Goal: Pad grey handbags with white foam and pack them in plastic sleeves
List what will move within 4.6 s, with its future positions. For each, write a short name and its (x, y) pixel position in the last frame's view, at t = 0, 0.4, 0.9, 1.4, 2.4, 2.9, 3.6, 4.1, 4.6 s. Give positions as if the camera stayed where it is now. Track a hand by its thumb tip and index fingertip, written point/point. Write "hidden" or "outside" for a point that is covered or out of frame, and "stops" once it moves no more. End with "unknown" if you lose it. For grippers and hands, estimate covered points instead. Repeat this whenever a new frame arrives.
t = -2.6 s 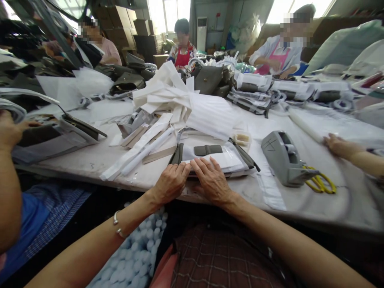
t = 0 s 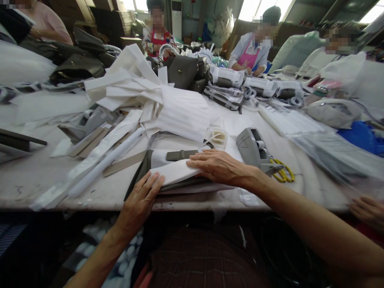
clear plastic strip: (220, 203) (220, 203) (220, 203) (220, 203) (203, 139) (208, 165) (214, 195) (215, 203) (215, 215)
left hand: (153, 193)/(165, 179) (153, 194)/(165, 178) (201, 187)/(209, 172) (203, 190)/(214, 178) (206, 191)/(213, 177) (205, 188)/(210, 180) (204, 190)/(215, 182) (203, 190)/(216, 181) (205, 192)/(215, 184)
right hand: (197, 173)/(187, 166) (210, 194)/(197, 172) (212, 186)/(203, 173) (221, 158)/(220, 153) (207, 129)/(210, 130) (214, 181)/(208, 181) (231, 217)/(228, 213) (223, 216)/(217, 220) (221, 232)/(221, 242)

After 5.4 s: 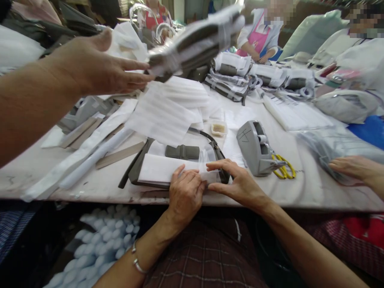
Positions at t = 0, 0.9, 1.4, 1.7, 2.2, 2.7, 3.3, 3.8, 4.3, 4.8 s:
grey handbag with white foam padding: (179, 163) (179, 165) (177, 167) (177, 167) (179, 164) (185, 158) (189, 157) (192, 159) (192, 154) (185, 158)
clear plastic strip: (207, 166) (207, 159) (205, 158) (206, 156) (206, 156) (209, 147) (213, 151) stops
white foam sheet: (161, 117) (161, 117) (161, 117) (161, 117) (161, 117) (118, 166) stops
left hand: (204, 180)/(205, 183) (206, 186)/(210, 178) (209, 188)/(211, 178) (209, 187)/(212, 177) (193, 188)/(198, 175) (169, 180)/(172, 169) (165, 181)/(172, 175) (162, 186)/(171, 174) (160, 181)/(170, 166) (161, 179)/(170, 172)
right hand: (210, 184)/(207, 167) (203, 156)/(210, 157) (205, 165)/(200, 164) (205, 161)/(201, 158) (196, 191)/(196, 167) (208, 169)/(200, 154) (190, 173)/(178, 163) (185, 177)/(178, 163) (173, 172)/(172, 163) (213, 128)/(213, 121)

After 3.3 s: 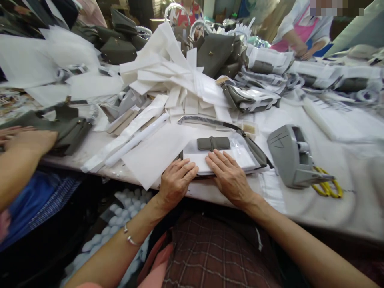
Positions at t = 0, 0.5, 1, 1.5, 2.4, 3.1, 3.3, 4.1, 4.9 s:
grey handbag with white foam padding: (217, 155) (219, 157) (221, 153) (213, 155) (212, 146) (210, 147) (211, 144) (211, 152) (212, 157)
clear plastic strip: (241, 152) (242, 153) (244, 152) (240, 152) (231, 136) (231, 132) (230, 130) (236, 147) hidden
clear plastic strip: hidden hidden (277, 186) (277, 186) (258, 161) (224, 185) (217, 186) (195, 193) (199, 132)
left hand: (193, 174)/(200, 170) (189, 179)/(198, 169) (189, 174)/(199, 161) (189, 172)/(197, 166) (181, 167)/(183, 154) (178, 167)/(180, 154) (177, 167)/(179, 153) (184, 173)/(192, 162) (189, 177)/(198, 168)
right hand: (216, 171)/(205, 159) (210, 174)/(204, 159) (200, 168)/(199, 159) (244, 128)/(244, 121) (253, 162)/(256, 160) (228, 189)/(222, 187) (225, 166)/(228, 154) (216, 199)/(205, 193) (204, 138)/(205, 137)

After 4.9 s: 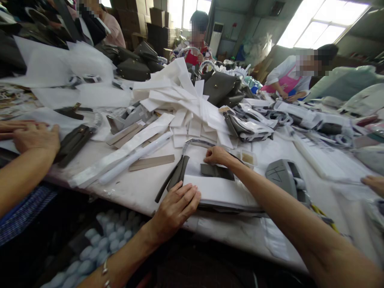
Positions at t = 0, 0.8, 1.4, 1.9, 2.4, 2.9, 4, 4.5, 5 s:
grey handbag with white foam padding: (217, 186) (219, 184) (218, 184) (215, 185) (224, 185) (229, 180) (220, 186) stops
clear plastic strip: (204, 156) (198, 154) (195, 153) (197, 168) (201, 189) (203, 184) (193, 234) (192, 180) (199, 181)
left hand: (192, 206)/(202, 197) (198, 204)/(208, 195) (197, 203)/(207, 194) (196, 202)/(205, 192) (193, 200)/(201, 189) (192, 193)/(201, 181) (195, 201)/(200, 195) (194, 200)/(202, 193) (194, 201)/(201, 198)
right hand: (206, 161)/(206, 160) (187, 158)/(190, 164) (197, 158)/(197, 153) (203, 169)/(203, 163) (207, 226)/(198, 216) (236, 241)/(217, 225) (207, 195)/(208, 170) (192, 182)/(195, 172) (204, 205)/(196, 192)

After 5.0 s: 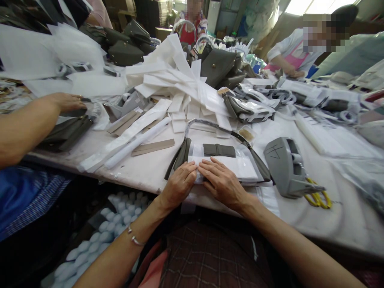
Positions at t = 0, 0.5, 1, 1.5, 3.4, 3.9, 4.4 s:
clear plastic strip: (197, 158) (193, 189) (190, 208) (196, 193) hidden (200, 156) (199, 156)
right hand: (203, 181)/(195, 170) (203, 209)/(193, 204) (196, 203)/(190, 206) (207, 186)/(198, 190) unknown

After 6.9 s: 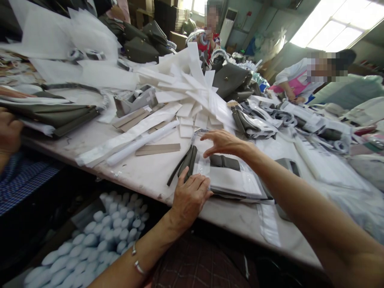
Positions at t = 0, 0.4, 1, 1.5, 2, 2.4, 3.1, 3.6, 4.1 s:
grey handbag with white foam padding: (228, 176) (230, 184) (238, 181) (232, 189) (235, 186) (206, 174) stops
clear plastic strip: (251, 181) (250, 183) (250, 187) (249, 194) (249, 191) (251, 188) stops
clear plastic strip: (202, 163) (203, 172) (202, 187) (201, 199) (201, 197) (206, 181) stops
grey cardboard strip: (158, 149) (158, 149) (158, 149) (167, 148) (166, 140) (199, 159) (205, 156) stops
left hand: (211, 190)/(211, 181) (213, 195)/(207, 190) (197, 173)/(199, 174) (164, 152)/(164, 151) (165, 141)/(163, 144) (199, 157)/(197, 161) (202, 160)/(202, 161) stops
right hand: (203, 156)/(200, 140) (195, 163)/(200, 160) (189, 165)/(193, 152) (186, 178)/(188, 161) (190, 175)/(189, 160) (206, 157)/(201, 151) (208, 157)/(205, 155) (205, 159)/(202, 157) (206, 156)/(203, 154)

